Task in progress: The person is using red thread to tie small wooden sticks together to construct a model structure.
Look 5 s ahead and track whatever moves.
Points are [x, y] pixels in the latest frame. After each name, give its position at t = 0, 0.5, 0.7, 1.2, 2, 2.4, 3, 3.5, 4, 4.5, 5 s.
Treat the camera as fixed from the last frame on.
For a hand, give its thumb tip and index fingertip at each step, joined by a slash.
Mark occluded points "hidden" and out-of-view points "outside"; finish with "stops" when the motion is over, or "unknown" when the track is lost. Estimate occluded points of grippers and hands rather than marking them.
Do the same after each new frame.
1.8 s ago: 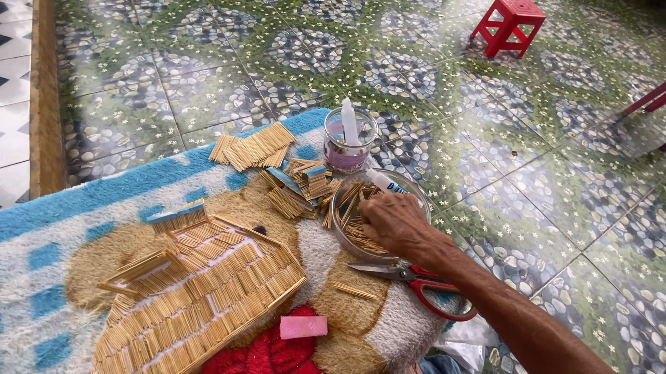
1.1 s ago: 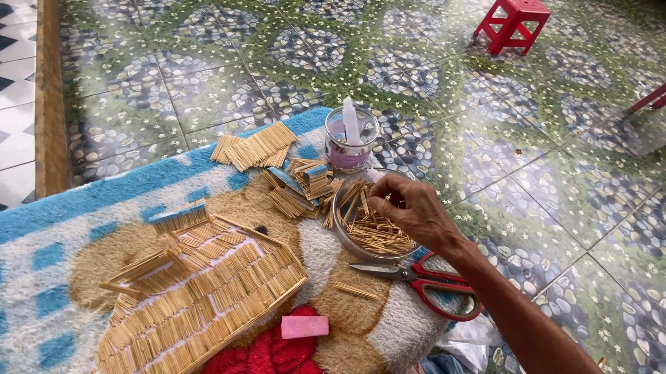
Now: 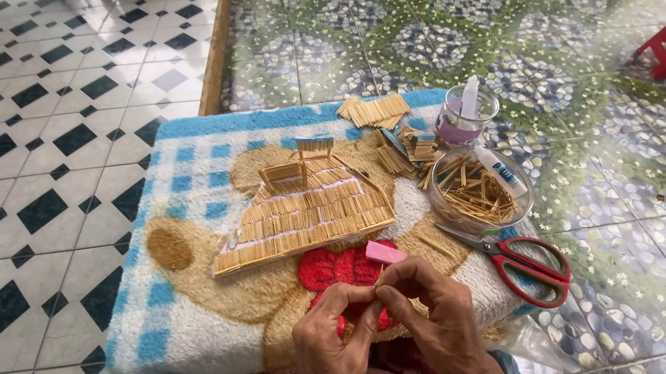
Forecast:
thin wooden sticks: [380, 278] [379, 289] [382, 300] [379, 307] [383, 311] [387, 314] [386, 325] [335, 288] [366, 296] [378, 323] [361, 316]
left hand: [384, 299]/[380, 301] [380, 312]/[377, 314] [384, 319]/[381, 318] [382, 330]/[379, 328] [387, 331]/[379, 328] [389, 334]/[382, 327] [386, 339]/[389, 333] [338, 319]/[342, 304] [365, 320]/[374, 311] [376, 333]/[379, 328] [381, 325]/[375, 313]
right hand: [381, 292]/[384, 289] [385, 285]/[390, 282] [384, 287]/[388, 286] [395, 302]/[369, 268] [388, 316]/[376, 307] [385, 316]/[382, 313] [385, 316]/[394, 304] [445, 262]/[442, 250] [402, 267]/[398, 242] [406, 316]/[382, 304] [382, 325]/[381, 316]

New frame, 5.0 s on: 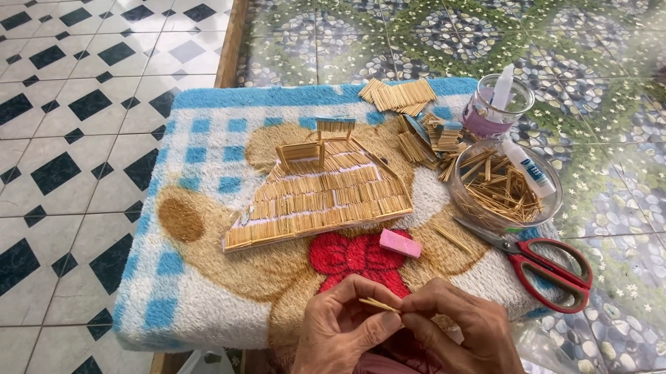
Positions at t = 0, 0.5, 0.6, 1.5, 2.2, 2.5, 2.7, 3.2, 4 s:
thin wooden sticks: [380, 305] [388, 309] [389, 310] [392, 312] [389, 311] [388, 311] [393, 321] [393, 320] [402, 340]
left hand: [400, 316]/[393, 303] [383, 311]/[381, 300] [384, 310]/[381, 300] [385, 307]/[385, 307] [390, 306]/[390, 310] [392, 308]/[392, 310] [388, 309]/[386, 302] [387, 305]/[384, 304] [392, 317]/[389, 316]
right hand: [402, 317]/[401, 308] [411, 322]/[402, 321] [411, 324]/[401, 325] [398, 320]/[403, 317] [399, 323]/[398, 320] [401, 321]/[400, 320] [402, 315]/[395, 318] [395, 322]/[397, 316] [409, 332]/[406, 327]

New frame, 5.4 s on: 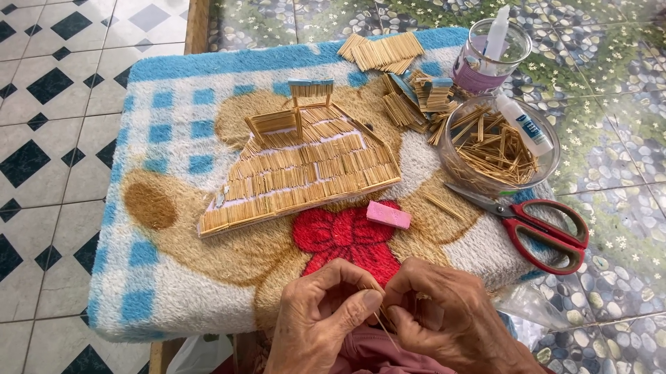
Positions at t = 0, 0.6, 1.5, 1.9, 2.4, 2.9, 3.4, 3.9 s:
thin wooden sticks: [384, 325] [394, 332] [391, 340] [391, 339] [382, 319] [375, 297] [375, 292] [375, 283]
left hand: [380, 296]/[378, 298] [379, 298]/[378, 293] [380, 305]/[380, 309] [382, 306]/[382, 310] [380, 289]/[378, 292] [377, 285]/[374, 284] [369, 280]/[367, 277] [360, 273]/[356, 269]
right hand: [398, 307]/[392, 310] [396, 314]/[399, 316] [401, 323]/[402, 323] [402, 325]/[404, 326] [389, 302]/[388, 305] [380, 296]/[386, 294] [384, 296]/[387, 293] [409, 259]/[407, 260]

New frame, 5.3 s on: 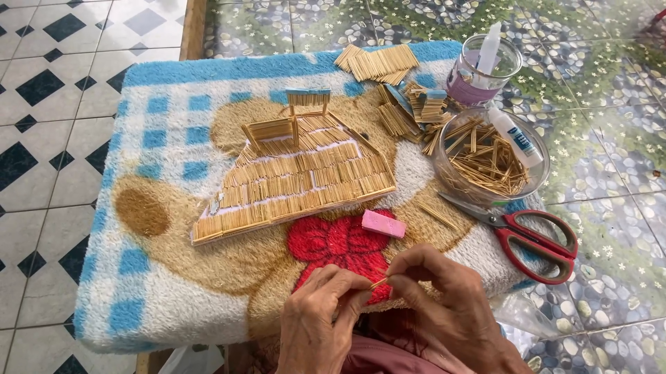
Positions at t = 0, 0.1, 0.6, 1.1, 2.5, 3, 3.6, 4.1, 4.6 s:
thin wooden sticks: [378, 283] [377, 274] [354, 258] [348, 262] stops
thin wooden stick: hidden hidden [408, 268] [376, 283] [365, 286] [362, 287] [366, 289] [367, 294] [338, 302]
left hand: [372, 290]/[370, 289] [369, 287]/[363, 284] [342, 264]/[340, 255] [374, 287]/[372, 282] [381, 298]/[376, 289] [378, 295]/[375, 291] [377, 296]/[379, 291] [372, 302]/[378, 299] [338, 310]/[347, 311]
right hand: [388, 282]/[392, 279] [409, 269]/[405, 262] [407, 255]/[407, 254] [378, 293]/[383, 293] [393, 292]/[397, 291] [386, 295]/[391, 291] [390, 298]/[391, 297] [390, 300]/[388, 307] [366, 308]/[365, 311]

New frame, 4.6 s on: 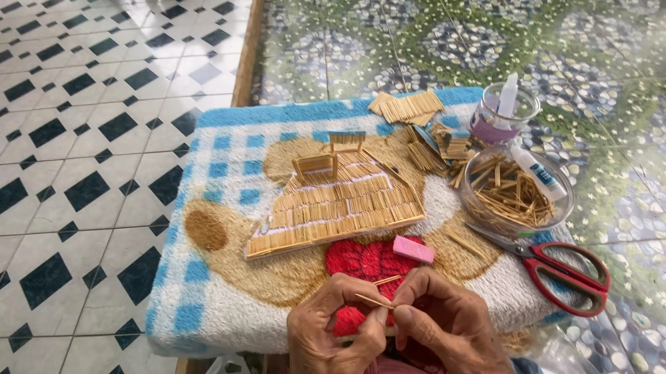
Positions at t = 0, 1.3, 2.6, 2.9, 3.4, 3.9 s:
left hand: [377, 307]/[385, 306] [379, 308]/[384, 283] [372, 310]/[370, 300] [369, 309]/[370, 300] [366, 307]/[366, 301] [368, 313]/[368, 308]
right hand: [400, 309]/[398, 315] [399, 305]/[398, 317] [388, 316]/[382, 318] [389, 313]/[385, 323] [387, 313]/[387, 317] [389, 317]/[388, 329]

